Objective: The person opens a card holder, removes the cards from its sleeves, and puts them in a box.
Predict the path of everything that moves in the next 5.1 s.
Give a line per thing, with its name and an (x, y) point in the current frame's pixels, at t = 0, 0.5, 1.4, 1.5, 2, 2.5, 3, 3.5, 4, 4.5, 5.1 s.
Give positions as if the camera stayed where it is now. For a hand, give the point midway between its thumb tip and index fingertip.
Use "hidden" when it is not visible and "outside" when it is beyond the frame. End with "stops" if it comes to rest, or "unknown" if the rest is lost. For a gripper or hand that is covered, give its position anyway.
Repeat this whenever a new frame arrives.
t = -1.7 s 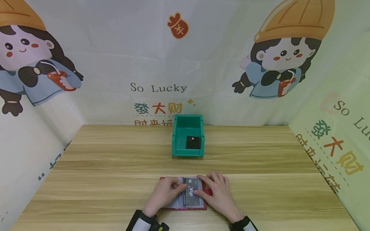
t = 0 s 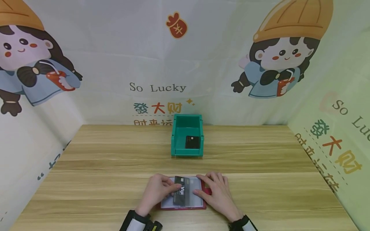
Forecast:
black VIP card: (182, 191) (175, 187) (181, 159) (182, 157) (186, 146) (188, 138) (190, 138) (192, 140) stops
left hand: (175, 182) (169, 179) (173, 155) (173, 152) (175, 141) (179, 134) (183, 136) (185, 140) (187, 144) (188, 144) (187, 159)

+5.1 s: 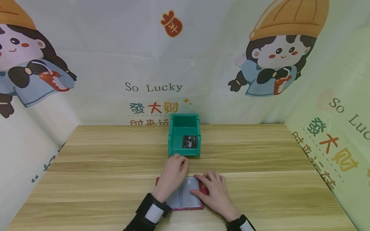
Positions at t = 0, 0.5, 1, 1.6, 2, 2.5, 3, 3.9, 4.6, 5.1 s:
left hand: (184, 159) (182, 187) (181, 186) (182, 179) (183, 177) (175, 179) (166, 178) (176, 180) (174, 181) (177, 181)

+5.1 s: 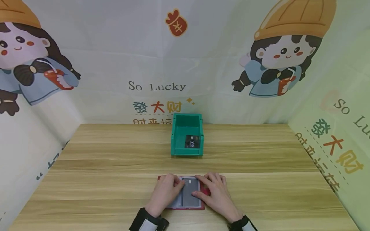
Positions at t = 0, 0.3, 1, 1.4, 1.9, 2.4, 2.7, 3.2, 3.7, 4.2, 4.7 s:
plain black chip card: (191, 192) (191, 192) (191, 192) (190, 192) (189, 192) (184, 191) (181, 190) (175, 187) (172, 169) (179, 153) (183, 143)
left hand: (180, 181) (180, 181) (181, 183) (180, 183) (180, 182) (177, 180) (175, 178) (169, 176) (164, 160) (169, 147) (174, 136)

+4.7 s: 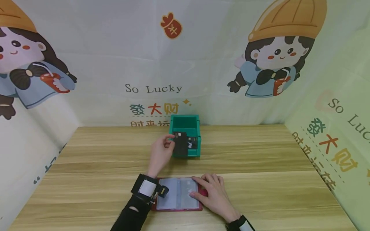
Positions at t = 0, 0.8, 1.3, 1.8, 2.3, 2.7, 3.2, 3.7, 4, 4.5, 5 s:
plain black chip card: (180, 144) (188, 138) (188, 139) (189, 141) stops
left hand: (171, 138) (180, 135) (181, 136) (183, 143) (184, 144) (182, 162) (177, 184) (176, 186) (177, 183) (178, 178) (174, 176)

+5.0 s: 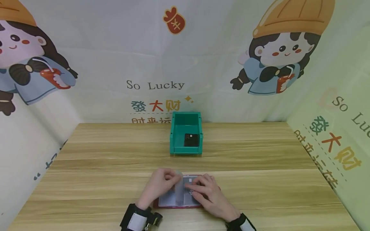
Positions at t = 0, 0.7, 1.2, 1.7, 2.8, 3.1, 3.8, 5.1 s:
black VIP card: (191, 191) (191, 191) (191, 191) (191, 191) (186, 193) (188, 193) (185, 193) (173, 191)
left hand: (176, 174) (165, 173) (177, 180) (173, 178) (176, 181) (176, 182) (177, 182) (166, 179)
right hand: (185, 183) (190, 177) (189, 178) (187, 179) stops

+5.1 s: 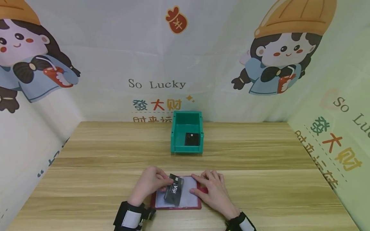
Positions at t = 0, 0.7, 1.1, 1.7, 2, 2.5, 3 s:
black VIP card: (174, 189) (173, 167) (181, 151) (190, 136) (191, 134) (193, 135) (191, 138)
left hand: (167, 177) (164, 156) (173, 144) (182, 132) (184, 131) (186, 133) (187, 138)

